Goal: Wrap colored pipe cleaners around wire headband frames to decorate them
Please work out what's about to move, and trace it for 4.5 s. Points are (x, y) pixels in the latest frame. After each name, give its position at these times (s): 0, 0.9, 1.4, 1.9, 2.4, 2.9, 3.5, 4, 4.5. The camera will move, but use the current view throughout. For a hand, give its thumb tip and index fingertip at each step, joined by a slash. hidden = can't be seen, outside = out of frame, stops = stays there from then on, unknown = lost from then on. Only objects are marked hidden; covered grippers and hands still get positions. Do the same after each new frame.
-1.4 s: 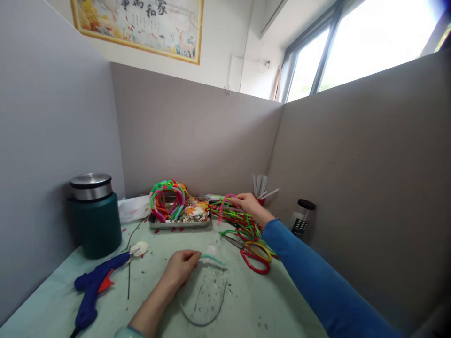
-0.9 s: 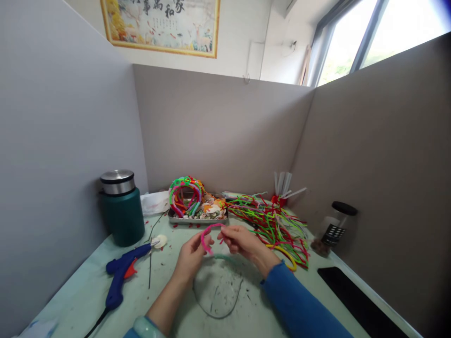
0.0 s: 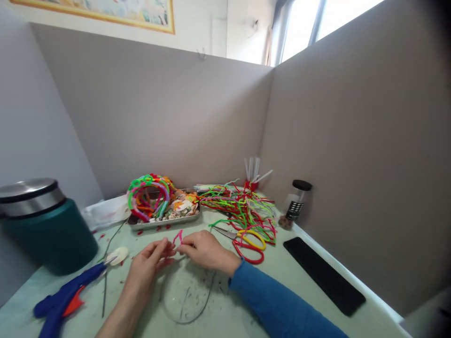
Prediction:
pink pipe cleaner: (180, 233) (217, 218) stops
red pipe cleaner: hidden hidden (238, 184) (234, 183) (226, 184) (243, 177) (207, 189) (181, 203) (195, 215)
left hand: (171, 240)/(172, 244) (173, 245)/(172, 249) (177, 246)/(177, 254) (178, 246)/(177, 255) (178, 247)/(177, 255) (178, 246)/(177, 256) (180, 246)/(181, 254) (185, 249)/(186, 253) (181, 250)/(184, 254)
right hand: (180, 248)/(184, 256) (249, 214)/(249, 212) (250, 191)/(246, 191) (257, 183)/(253, 181) (240, 204)/(240, 203) (255, 190)/(253, 193) (209, 208)/(206, 207) (180, 241)/(178, 238) (183, 239)/(183, 236)

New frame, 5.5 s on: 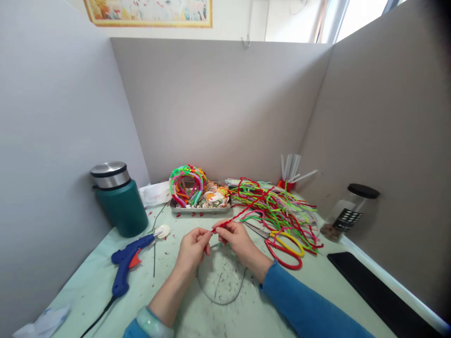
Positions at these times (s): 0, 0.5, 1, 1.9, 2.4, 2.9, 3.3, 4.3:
red pipe cleaner: (243, 210) (253, 210) (252, 213) (260, 223) (270, 232) (266, 227) (240, 196) (250, 210)
left hand: (214, 230)/(211, 238) (217, 233)/(215, 238) (211, 234)/(211, 236) (212, 230)/(211, 232) (212, 239)/(212, 241) (211, 229)/(210, 235) (222, 242)/(216, 245) (216, 238)/(219, 245)
right hand: (216, 229)/(214, 228) (222, 223)/(219, 222) (219, 222)/(219, 231) (215, 232)/(215, 237) (217, 230)/(218, 235) (216, 229)/(218, 235) (218, 226)/(222, 234) (218, 226)/(221, 233)

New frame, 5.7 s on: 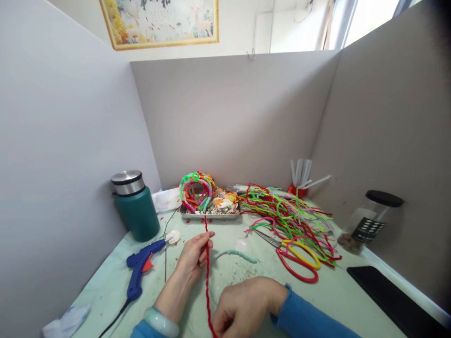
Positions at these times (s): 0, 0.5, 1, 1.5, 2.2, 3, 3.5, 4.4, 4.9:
wire headband partly wrapped in mint green: (210, 289) (210, 289) (210, 289) (210, 289) (210, 289) (210, 289) (210, 289) (206, 277) (198, 273)
red pipe cleaner: (208, 277) (211, 287) (195, 302) (229, 245) (231, 250) (199, 300) (194, 305) (190, 300) (192, 300)
left hand: (212, 233)/(214, 234) (234, 249)/(235, 256) (230, 243)/(228, 253) (230, 243)/(227, 250) (232, 249)/(230, 252) (230, 244)/(227, 249) (230, 244)/(228, 248) (218, 238)/(217, 239) (224, 241)/(223, 243)
right hand: outside (229, 232)/(232, 239) (226, 235)/(229, 244) (227, 240)/(231, 246) (233, 251)/(234, 251) (230, 238)/(232, 242) (228, 243)/(231, 244) (231, 240)/(232, 243) (226, 240)/(227, 243)

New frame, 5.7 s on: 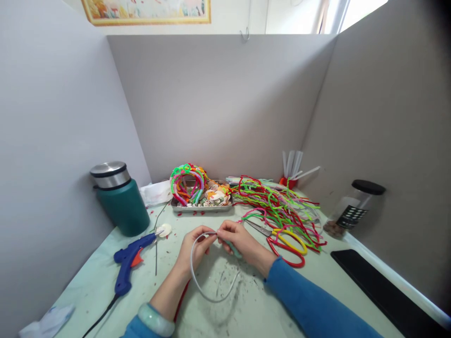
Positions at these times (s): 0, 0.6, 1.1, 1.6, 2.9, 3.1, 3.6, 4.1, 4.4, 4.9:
wire headband partly wrapped in mint green: (192, 272) (206, 269) (213, 244) (220, 227) (225, 281) (225, 282) (196, 298) stops
red pipe cleaner: (184, 293) (185, 293) (218, 273) (229, 226) (212, 196) (216, 184) (218, 200) (218, 199) (209, 200) (211, 201)
left hand: (219, 235)/(216, 236) (221, 238)/(217, 238) (211, 227)/(210, 231) (204, 221)/(224, 238) (225, 239)/(227, 236) (227, 240)/(226, 243) (225, 242)/(219, 254) (224, 243)/(219, 249) (220, 246)/(217, 253) (219, 245)/(217, 254)
right hand: (217, 232)/(222, 236) (220, 236)/(222, 240) (243, 208)/(247, 210) (259, 197)/(262, 201) (223, 236)/(225, 229) (223, 238)/(224, 235) (218, 234)/(222, 238) (220, 233)/(223, 238) (218, 236)/(220, 243) (219, 236)/(218, 240)

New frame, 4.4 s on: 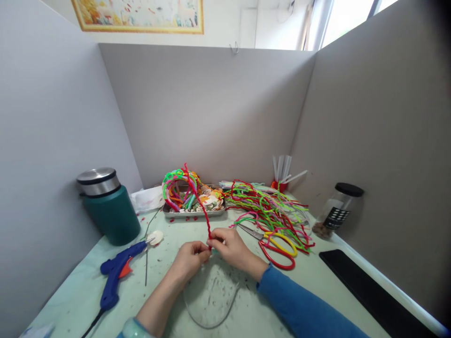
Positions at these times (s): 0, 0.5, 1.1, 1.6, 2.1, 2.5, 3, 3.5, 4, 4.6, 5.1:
wire headband partly wrapped in mint green: (186, 304) (186, 304) (185, 306) (212, 294) (211, 297) (185, 301) (182, 304) (181, 302) (185, 301) (186, 302) (183, 307)
red pipe cleaner: (202, 205) (203, 206) (187, 204) (162, 257) (155, 256) (201, 201) (199, 303) (210, 301) (200, 296) (224, 294) (231, 291)
left hand: (212, 252)/(209, 259) (211, 251)/(209, 260) (211, 250)/(210, 256) (207, 253)/(205, 254) (209, 247)/(207, 251) (212, 250)/(209, 255) (208, 249)/(207, 254) (211, 246)/(208, 253) (208, 239)/(209, 244) (209, 238)/(210, 244) (214, 248)/(215, 249)
right hand: (210, 242)/(212, 248) (211, 241)/(210, 245) (211, 240)/(209, 245) (207, 250)/(208, 248) (210, 247)/(210, 245) (210, 239)/(212, 243) (210, 258)/(204, 258) (212, 262)/(205, 264) (218, 235)/(211, 241) (212, 245)/(214, 251) (215, 241)/(219, 246)

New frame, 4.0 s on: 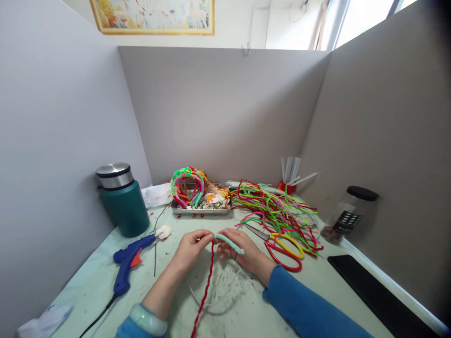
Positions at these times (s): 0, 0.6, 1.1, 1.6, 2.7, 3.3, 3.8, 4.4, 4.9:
wire headband partly wrapped in mint green: (192, 293) (193, 294) (190, 298) (189, 299) (190, 295) (190, 289) (190, 280) (195, 300) (196, 300)
red pipe cleaner: (206, 289) (230, 289) (237, 287) (239, 282) (214, 246) (213, 256) (228, 241) (270, 245) (269, 246)
left hand: (215, 235)/(216, 240) (216, 235)/(217, 241) (221, 244)/(222, 245) (221, 247)/(222, 252) (217, 243)/(218, 249) (212, 235)/(210, 242) (204, 227)/(202, 233) (216, 237)/(218, 245) (222, 243)/(220, 244)
right hand: (225, 232)/(218, 238) (219, 241)/(221, 248) (222, 238)/(226, 243) (222, 236)/(222, 243) (219, 258)/(217, 260) (217, 259)/(225, 266) (230, 241)/(239, 253) (224, 257)/(221, 256) (227, 240)/(226, 245)

